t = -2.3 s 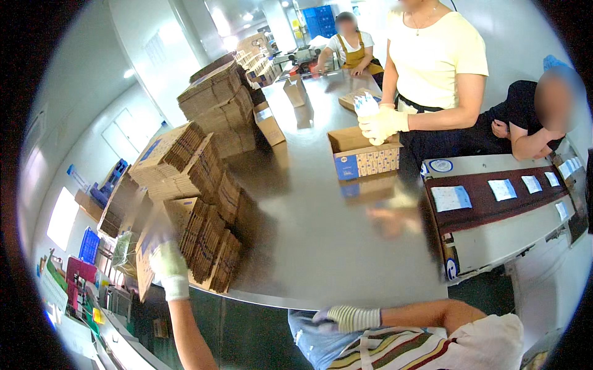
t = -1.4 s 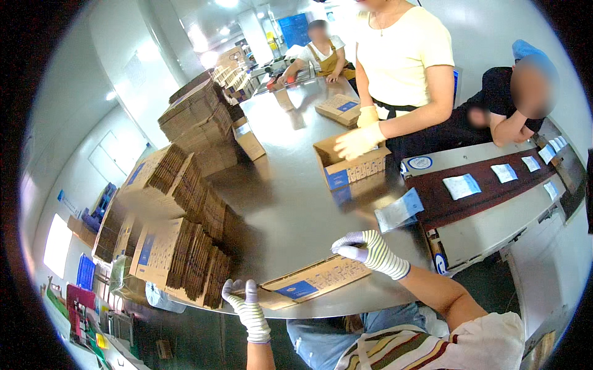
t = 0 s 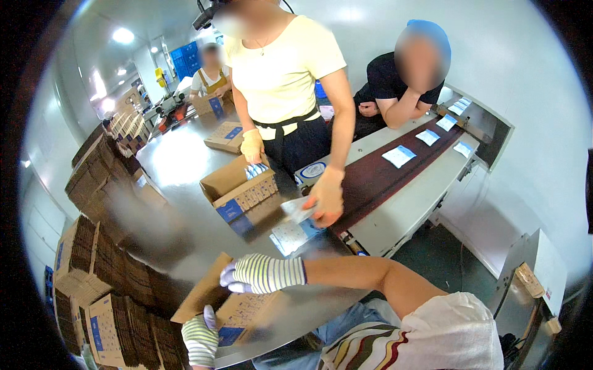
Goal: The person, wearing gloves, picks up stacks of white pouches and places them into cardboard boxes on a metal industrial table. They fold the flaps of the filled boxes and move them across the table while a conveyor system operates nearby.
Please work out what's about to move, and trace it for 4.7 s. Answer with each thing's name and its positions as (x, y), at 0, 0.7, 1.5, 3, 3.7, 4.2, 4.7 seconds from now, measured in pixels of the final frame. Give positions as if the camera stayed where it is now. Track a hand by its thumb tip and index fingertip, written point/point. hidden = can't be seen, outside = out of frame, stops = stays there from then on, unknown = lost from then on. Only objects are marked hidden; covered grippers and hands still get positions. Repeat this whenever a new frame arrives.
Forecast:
brown cardboard box with blue label: (227, 305) (196, 298) (234, 312) (228, 295) (227, 301) (226, 296) (231, 295)
left hand: (209, 310)/(208, 330) (212, 320)/(192, 311) (208, 362)/(186, 346) (257, 329)/(232, 300) (261, 329)/(230, 304) (254, 323)/(231, 298) (257, 325)/(232, 298)
right hand: (233, 290)/(226, 284) (237, 289)/(230, 267) (255, 329)/(236, 316) (148, 212)/(143, 158) (147, 204)/(150, 184) (127, 204)/(135, 161) (150, 201)/(153, 194)

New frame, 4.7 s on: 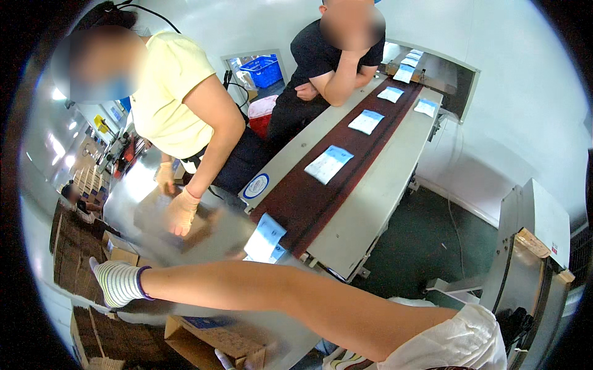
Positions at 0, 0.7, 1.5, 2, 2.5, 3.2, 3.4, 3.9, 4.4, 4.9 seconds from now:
brown cardboard box with blue label: (215, 342) (216, 340) (202, 350) (200, 351) (200, 350) (198, 357) (209, 351) stops
stack of white and blue pouches: (263, 244) (263, 244) (263, 244) (265, 249) (241, 312) (219, 354) (230, 350) outside (241, 358) (243, 359)
left hand: (248, 363)/(214, 348) (248, 358)/(215, 344) (249, 364)/(213, 352) (248, 362)/(213, 351) (247, 365)/(224, 353) (202, 363)/(192, 353) (206, 340)/(206, 337) (229, 358)/(223, 356) (236, 355)/(231, 357) (236, 354)/(232, 357)
right hand: (108, 292)/(109, 281) (115, 283)/(116, 266) (268, 219)/(261, 213) (261, 238)/(250, 233) (253, 319)/(239, 300) (231, 362)/(213, 352) (241, 359)/(213, 346) outside (256, 304)/(247, 293) (257, 225)/(251, 217)

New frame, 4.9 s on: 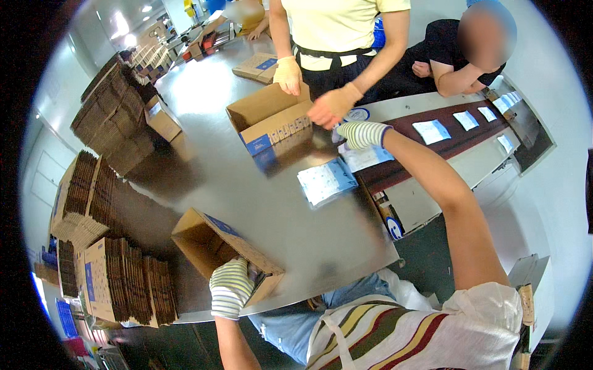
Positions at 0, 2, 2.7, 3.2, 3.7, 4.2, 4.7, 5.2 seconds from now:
stack of white and blue pouches: (253, 276) hidden (252, 286) (254, 285) (262, 279) (252, 289) (259, 284) (258, 291)
stack of white and blue pouches: (326, 181) (326, 181) (326, 181) (326, 181) (339, 185) (317, 240) (194, 233) (210, 243)
left hand: (255, 267)/(245, 269) (230, 248)/(228, 245) (242, 263)/(233, 254) (249, 261)/(237, 250) (258, 256)/(246, 247) (247, 259)/(236, 249) (257, 249)/(245, 238) (264, 252)/(251, 239)
right hand: (344, 150)/(339, 141) (425, 90)/(427, 83) (347, 169)/(345, 155) (334, 154)/(332, 145) (334, 177)/(326, 167) (317, 254)/(306, 242) (210, 245)/(200, 209) (208, 234)/(173, 203)

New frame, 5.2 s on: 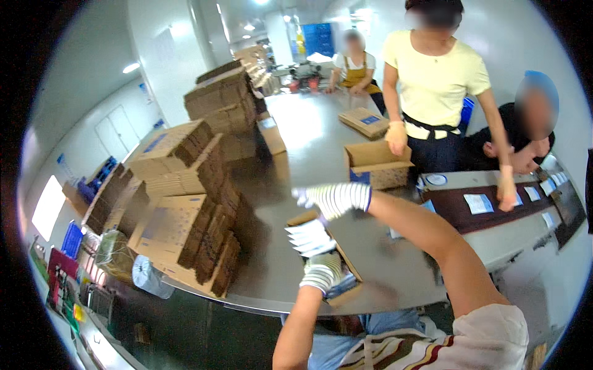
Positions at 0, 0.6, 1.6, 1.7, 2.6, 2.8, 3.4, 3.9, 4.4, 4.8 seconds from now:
brown cardboard box with blue label: (324, 259) (324, 259) (339, 251) (339, 251) (314, 108) (314, 108) (314, 108) (314, 108) hidden hidden
brown cardboard box with blue label: (169, 229) (169, 229) (169, 229) (169, 229) (169, 226) (161, 225) (161, 223) (324, 268) (319, 268) (309, 273)
stack of white and blue pouches: (310, 238) (303, 248) (329, 239) (328, 239) hidden hidden hidden hidden hidden hidden
left hand: (346, 262)/(336, 251) (336, 271)/(327, 264) (355, 295)/(348, 284) (355, 299)/(347, 286) (201, 220)/(195, 196) (193, 218)/(191, 191) (172, 257)/(163, 239) (246, 299)/(237, 282) (276, 276)/(255, 270) (282, 296)/(268, 273)
right hand: (318, 228)/(294, 195) (301, 249)/(294, 234) (329, 244)/(325, 237) (330, 246)/(327, 239) (320, 289)/(313, 267) (325, 299)/(320, 280) (324, 299)/(320, 281) (365, 214)/(360, 217) (368, 232)/(361, 230) (345, 248)/(342, 243)

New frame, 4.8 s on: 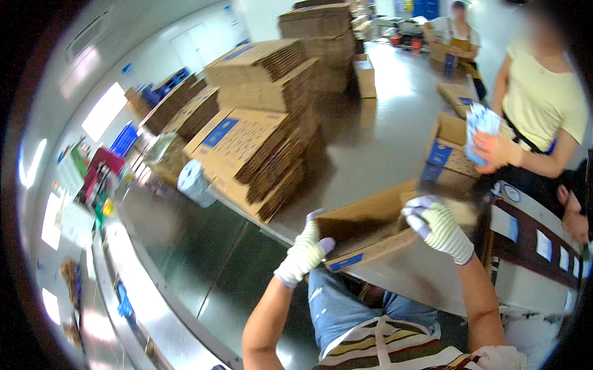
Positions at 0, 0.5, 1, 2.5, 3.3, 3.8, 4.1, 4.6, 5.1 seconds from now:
brown cardboard box with blue label: (366, 229) (382, 222) (373, 218) (371, 215) (363, 213) (376, 222) (389, 210) (386, 207) (385, 203)
left hand: (327, 242)/(321, 213) (363, 232)/(344, 237) (356, 199)/(338, 207) (370, 230)/(367, 207) (361, 244)/(370, 240) (322, 249)/(337, 227) (351, 263)/(377, 230) (375, 255)/(391, 219) (373, 255)/(384, 217)
right hand: (412, 219)/(411, 213) (399, 214)/(409, 217) (380, 211)/(390, 207) (379, 214)/(388, 211) (374, 222)/(376, 210) (369, 224)/(365, 215) (390, 208)/(384, 199) (365, 41)/(369, 43) (411, 244)/(416, 231)

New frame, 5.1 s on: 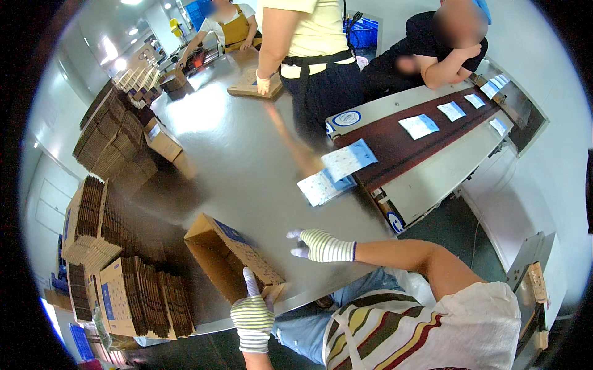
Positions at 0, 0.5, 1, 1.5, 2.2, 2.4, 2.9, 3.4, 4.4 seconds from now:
stack of white and blue pouches: (324, 186) (324, 186) (329, 190) (242, 232) (244, 290) (253, 287) (247, 299) (265, 286) (265, 288)
stack of white and blue pouches: hidden hidden hidden (332, 184) (332, 184) (332, 184) (332, 184) (332, 184) (265, 228)
left hand: (269, 299)/(240, 271) (271, 299)/(241, 270) (268, 294)/(249, 271) (270, 295)/(251, 268) (213, 255)/(212, 251) (236, 261)/(229, 257) (256, 279)/(254, 271) (263, 275)/(254, 275) (263, 281)/(253, 277)
right hand: (295, 253)/(290, 239) (310, 219)/(304, 207) (326, 187)/(320, 179) (249, 257)/(229, 243) (257, 286)/(235, 258) (261, 299)/(239, 261) (260, 297)/(252, 291) (302, 229)/(301, 216) (276, 238)/(268, 202)

